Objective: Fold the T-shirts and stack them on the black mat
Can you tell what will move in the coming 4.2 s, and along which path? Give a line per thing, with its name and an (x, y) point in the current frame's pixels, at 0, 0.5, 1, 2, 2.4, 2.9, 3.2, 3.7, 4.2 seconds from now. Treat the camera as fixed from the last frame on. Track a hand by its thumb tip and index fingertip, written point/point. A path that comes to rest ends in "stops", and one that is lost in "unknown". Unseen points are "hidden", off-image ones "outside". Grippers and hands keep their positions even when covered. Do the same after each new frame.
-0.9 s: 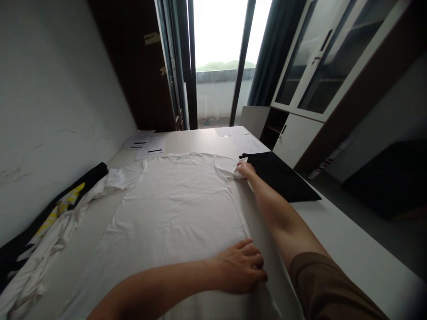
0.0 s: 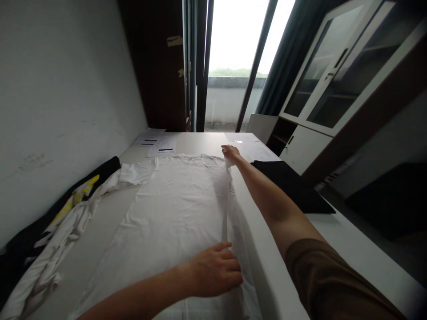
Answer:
white T-shirt: (179, 220) (170, 219) (169, 220) (166, 221) (168, 220) (168, 223) (166, 223) (164, 222) (173, 218)
left hand: (237, 282)/(233, 282) (211, 287)/(207, 285) (210, 292)/(207, 287) (209, 298)/(206, 290) (196, 274)/(204, 269) (207, 282)/(207, 275) (208, 288)/(206, 284) (208, 291)/(201, 283) (193, 231)/(192, 235)

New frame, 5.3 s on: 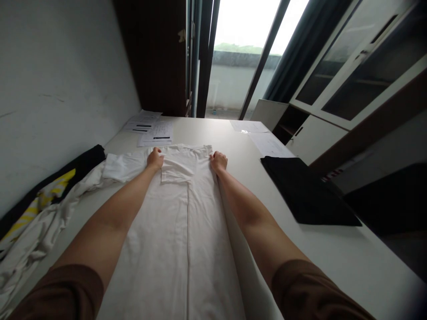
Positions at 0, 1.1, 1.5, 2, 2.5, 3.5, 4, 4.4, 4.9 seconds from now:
white T-shirt: (172, 213) (172, 216) (171, 219) (167, 223) (167, 223) (175, 223) (175, 226) (188, 231) (190, 234)
right hand: (212, 155)/(214, 157) (195, 160)/(200, 153) (191, 164)/(195, 156) (158, 188)/(156, 175) (161, 185)/(159, 173) (188, 164)/(194, 154) (198, 158)/(196, 148) (206, 151)/(207, 152) (211, 145)/(213, 144)

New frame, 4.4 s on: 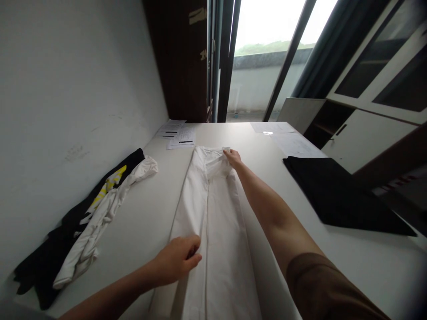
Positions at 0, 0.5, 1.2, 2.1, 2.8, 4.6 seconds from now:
white T-shirt: (208, 218) (210, 219) (210, 216) (212, 212) (214, 214) (214, 208)
left hand: (200, 256)/(192, 257) (210, 255)/(207, 256) (207, 190)/(209, 191) (224, 186)/(226, 175) (223, 168)/(223, 168) (219, 174)/(223, 173)
right hand: (224, 152)/(226, 153) (229, 146)/(231, 145) (229, 158)/(233, 150) (235, 161)/(233, 154) (229, 152)/(232, 151) unknown

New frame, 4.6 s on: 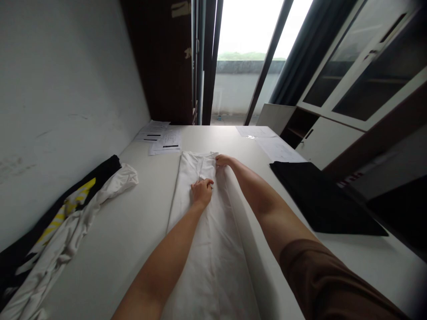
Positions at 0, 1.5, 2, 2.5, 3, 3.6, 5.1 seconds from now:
white T-shirt: (206, 224) (207, 225) (207, 224) (206, 224) (206, 225) (206, 224) (198, 237)
left hand: (209, 184)/(213, 183) (207, 186)/(209, 182) (204, 183)/(205, 183) (213, 187)/(213, 181) (213, 187)/(216, 186) (214, 186)/(215, 182) outside/(238, 306)

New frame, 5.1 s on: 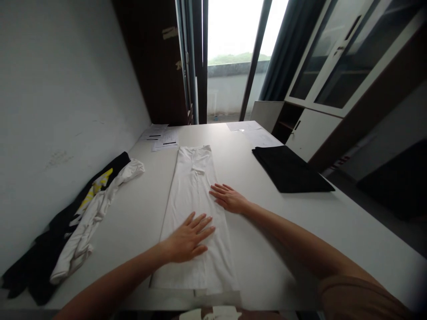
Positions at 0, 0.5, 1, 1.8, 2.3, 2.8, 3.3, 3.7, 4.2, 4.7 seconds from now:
white T-shirt: (195, 203) (195, 203) (194, 205) (196, 207) (196, 207) (196, 207) (197, 209) (198, 212) (197, 204) (197, 205)
left hand: (208, 250)/(217, 229) (184, 255)/(196, 238) (197, 186)/(198, 177) (191, 269)/(203, 246) (191, 264)/(201, 248) (190, 244)/(197, 235) (188, 193)/(190, 184) (191, 172)/(189, 165) (189, 158)/(186, 154) (181, 162)/(182, 159)
right hand: (217, 201)/(209, 192) (237, 275)/(219, 252) (225, 279)/(207, 262) (222, 285)/(204, 272) (220, 280)/(205, 276) (221, 282)/(202, 281) (227, 281)/(212, 280) (234, 288)/(214, 288) (222, 276)/(211, 278) (218, 268)/(201, 264)

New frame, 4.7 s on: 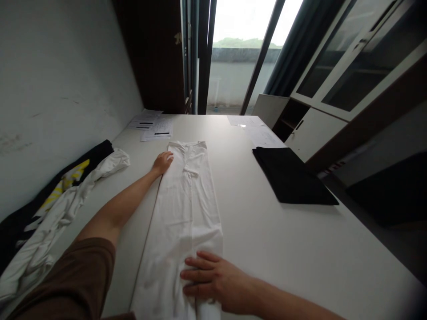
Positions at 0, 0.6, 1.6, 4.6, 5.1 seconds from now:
white T-shirt: (185, 210) (181, 212) (192, 238) (189, 204) (189, 199)
left hand: (172, 158)/(173, 154) (152, 239)/(166, 226) (157, 206)/(177, 211) (165, 163)/(174, 166) (171, 170)/(167, 163)
right hand: (202, 301)/(181, 296) (207, 277)/(196, 267) (213, 196)/(205, 200) (197, 164)/(199, 161) (205, 162)/(205, 158)

